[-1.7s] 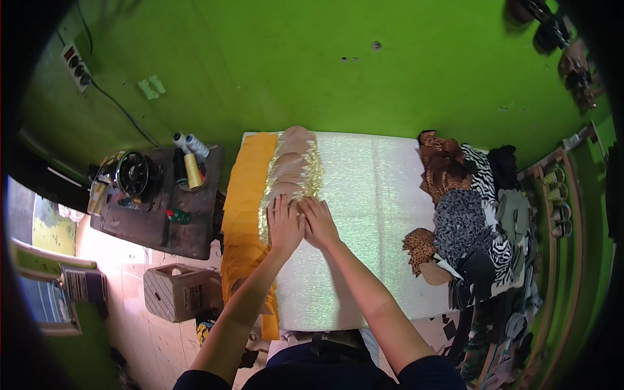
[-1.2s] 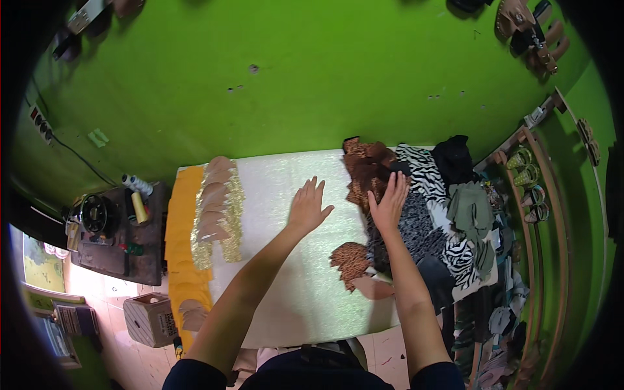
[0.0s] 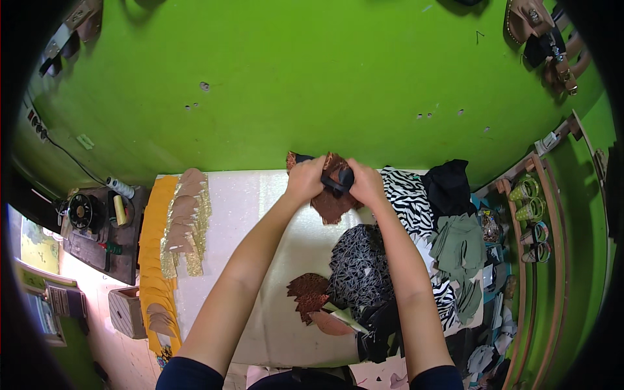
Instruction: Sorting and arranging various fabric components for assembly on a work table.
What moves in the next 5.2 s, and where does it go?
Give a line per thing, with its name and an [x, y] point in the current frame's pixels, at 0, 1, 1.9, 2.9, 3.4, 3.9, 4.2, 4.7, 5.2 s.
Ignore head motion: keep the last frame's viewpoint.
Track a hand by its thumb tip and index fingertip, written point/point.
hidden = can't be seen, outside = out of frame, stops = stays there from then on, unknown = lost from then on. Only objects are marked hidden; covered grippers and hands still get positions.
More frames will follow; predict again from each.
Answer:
bundle of leopard-print fabric pieces: [332, 190] [278, 235] [301, 217] [303, 223] stops
U-shaped leopard-print fabric piece: hidden hidden [267, 240] [249, 281] [261, 321] [265, 333] stops
left hand: [324, 175]/[327, 160] [262, 231]/[246, 207] [271, 235]/[269, 220] [242, 271]/[232, 255] [258, 307]/[265, 300] [261, 313]/[260, 306] [271, 319]/[266, 303] [311, 329]/[311, 318] [321, 329]/[313, 314]
right hand: [354, 179]/[348, 163] [300, 225]/[313, 202] [292, 229]/[285, 207] [256, 275]/[260, 261] [270, 307]/[272, 292] [284, 317]/[287, 309] [278, 325]/[278, 308] [331, 320]/[333, 307] [332, 315]/[334, 311]

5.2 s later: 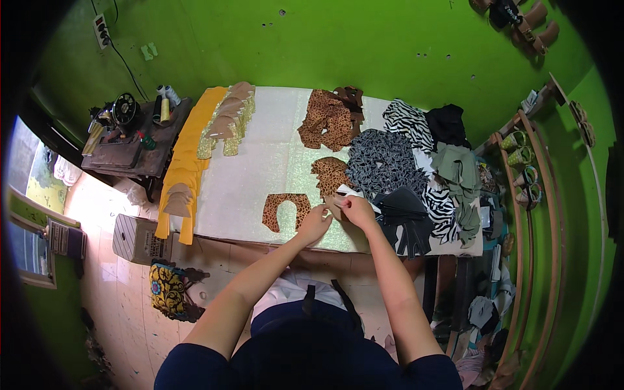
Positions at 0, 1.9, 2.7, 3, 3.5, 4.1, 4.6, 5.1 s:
tan half-moon piece: hidden hidden hidden hidden hidden [343, 207] [343, 204] [358, 220]
left hand: [333, 218]/[327, 205] [323, 205]/[328, 206] [325, 222]/[327, 205] [321, 222]/[324, 204] [320, 223]/[323, 207] [334, 226]/[336, 211] stops
right hand: [343, 207]/[345, 205] [340, 201]/[344, 202] [331, 220]/[340, 205] [331, 219]/[339, 209] [331, 217]/[338, 210] [341, 214]/[348, 214] [344, 207]/[349, 211] [363, 217]/[366, 220]

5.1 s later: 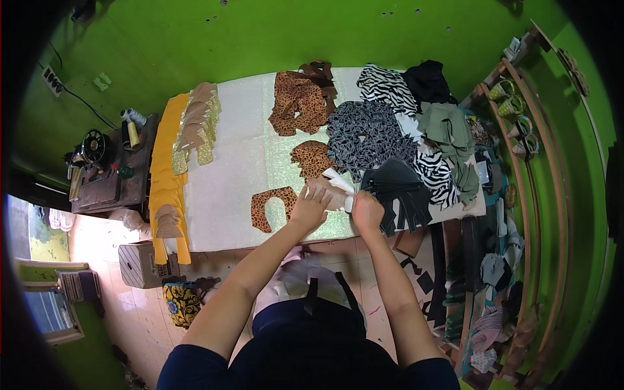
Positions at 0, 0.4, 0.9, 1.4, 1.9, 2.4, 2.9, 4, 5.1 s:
U-shaped leopard-print fabric piece: [272, 201] [272, 201] [272, 201] [272, 201] [272, 201] [272, 201] [269, 206] [190, 154] [189, 162]
tan half-moon piece: [350, 202] [360, 184] [296, 192] [271, 189] [275, 195] [279, 195] [273, 196] [190, 147] [188, 151]
left hand: [324, 213]/[329, 195] [321, 212]/[326, 197] [299, 198]/[298, 185] [263, 198]/[261, 199] [265, 201]/[262, 201] [262, 203]/[252, 197] [267, 204]/[260, 193] [186, 160]/[182, 149] [284, 102]/[286, 98]
right hand: [356, 197]/[359, 199] [360, 182]/[367, 188] [304, 178]/[312, 180] [283, 190]/[287, 190] [291, 197]/[295, 187] [266, 224]/[265, 198] [287, 212]/[288, 190] [212, 154]/[215, 142] [306, 103]/[308, 101]

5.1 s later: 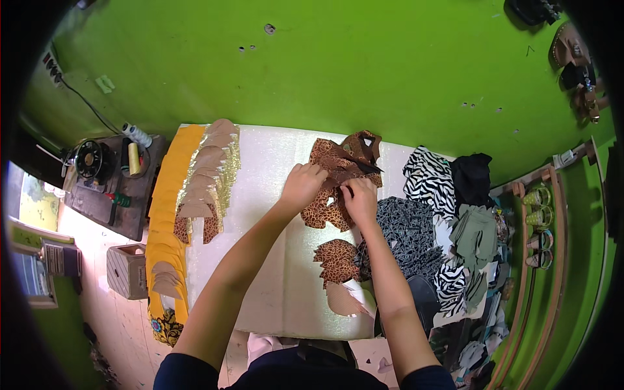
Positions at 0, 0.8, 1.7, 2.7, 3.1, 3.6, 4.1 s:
U-shaped leopard-print fabric piece: hidden hidden [264, 250] [290, 303] [285, 306] stops
black-backed leopard-print fabric piece: hidden [311, 210] [280, 255] [289, 245] stops
loose leopard-print fabric piece: hidden [331, 243] hidden [336, 261] stops
left hand: [319, 181]/[323, 176] [281, 199]/[287, 184] [268, 237]/[267, 229] [278, 286]/[283, 275] [323, 289]/[324, 280] [334, 281]/[324, 267] [330, 283]/[323, 266]
right hand: [344, 188]/[347, 187] [333, 200]/[335, 195] [289, 236]/[289, 218] [320, 289]/[322, 277] [332, 295]/[340, 283] [345, 286]/[344, 286] [339, 297]/[344, 292]

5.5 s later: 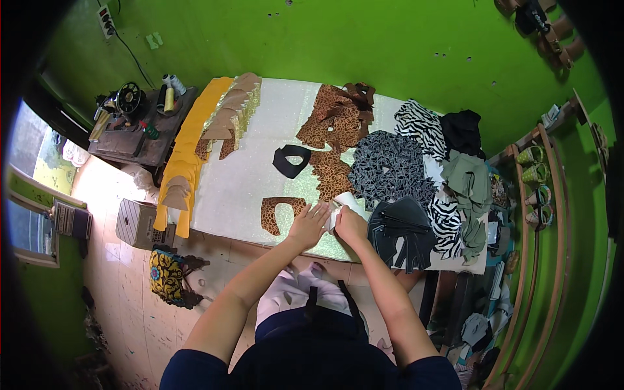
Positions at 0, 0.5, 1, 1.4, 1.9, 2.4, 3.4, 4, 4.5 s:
U-shaped leopard-print fabric piece: [281, 208] [281, 208] [281, 208] [281, 208] [281, 208] [281, 208] [281, 208] [283, 212] [231, 170]
tan half-moon piece: [334, 217] [342, 222] [349, 223] [381, 216] [301, 205] [286, 203] [288, 204] [290, 204] [237, 161]
left hand: [325, 229]/[329, 209] [326, 229]/[333, 211] [327, 228]/[336, 213] [326, 227]/[336, 212] [292, 210]/[293, 211] [275, 207]/[271, 209] [276, 208]/[264, 203] [275, 207]/[273, 199] [226, 166]/[222, 157]
right hand: [338, 214]/[343, 215] [350, 220]/[355, 220] [354, 221]/[363, 203] [378, 214]/[387, 197] [308, 207]/[312, 201] [301, 202]/[305, 201] [282, 227]/[283, 207] [300, 211]/[306, 193] [257, 168]/[259, 162]

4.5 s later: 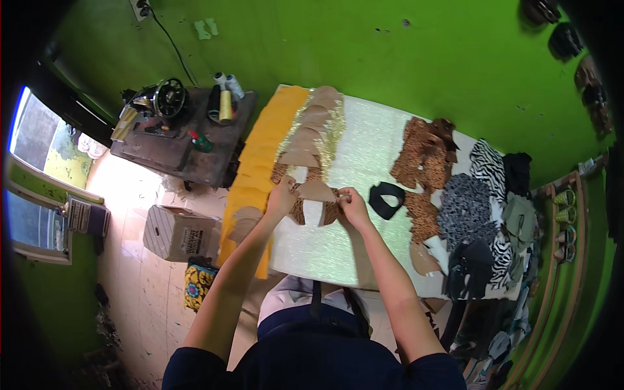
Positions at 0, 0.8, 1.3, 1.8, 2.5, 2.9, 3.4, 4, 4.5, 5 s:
U-shaped leopard-print fabric piece: [314, 205] [299, 177] [291, 183] stops
black-backed leopard-print fabric piece: [386, 199] [386, 199] [384, 196] [392, 232] [382, 250] [388, 252] stops
tan half-moon piece: [316, 191] [297, 164] [292, 169] stops
stack of tan pieces with white backing: [427, 256] [427, 256] [427, 256] [427, 256] [427, 256] [424, 254] [415, 271] [418, 271] stops
left hand: [299, 194]/[293, 183] [293, 174]/[296, 164] [371, 220]/[381, 207] [377, 224]/[375, 221] [359, 236]/[351, 237] [390, 248]/[384, 247] [400, 254]/[396, 244] [405, 258]/[408, 248] [404, 255]/[404, 236] [404, 255]/[396, 237]
right hand: [336, 200]/[338, 193] [340, 185]/[345, 173] [384, 212]/[383, 200] [383, 237]/[390, 214] [389, 243]/[394, 232] [411, 254]/[417, 242] [413, 256]/[417, 248] [416, 248]/[420, 237] [416, 235]/[419, 230] [427, 219]/[432, 209]

